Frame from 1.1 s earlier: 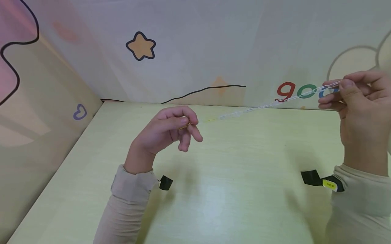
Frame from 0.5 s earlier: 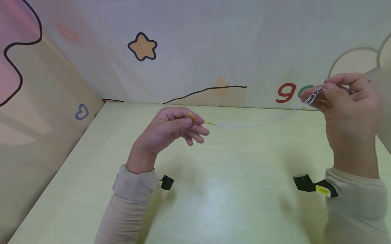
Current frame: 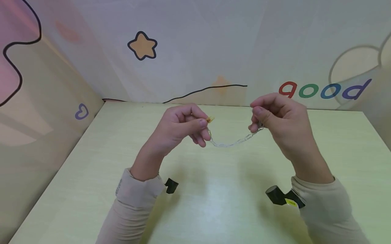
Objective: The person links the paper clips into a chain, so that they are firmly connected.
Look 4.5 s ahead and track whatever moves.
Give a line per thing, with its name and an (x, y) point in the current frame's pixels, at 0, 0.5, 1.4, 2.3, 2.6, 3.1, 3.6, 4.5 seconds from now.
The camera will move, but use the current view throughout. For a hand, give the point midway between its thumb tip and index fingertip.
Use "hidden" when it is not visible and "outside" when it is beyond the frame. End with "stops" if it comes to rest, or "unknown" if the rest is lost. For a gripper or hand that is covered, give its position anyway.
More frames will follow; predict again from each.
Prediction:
white and yellow paper clip chain: (235, 142) (230, 143) (232, 144) (234, 145) (233, 143) (236, 139) (227, 139) (224, 157)
left hand: (208, 125) (219, 125) (224, 128) (222, 132) (220, 131) (216, 126) (215, 122) (211, 156)
right hand: (250, 110) (233, 121) (234, 122) (236, 121) (235, 121) (241, 117) (241, 129) (236, 153)

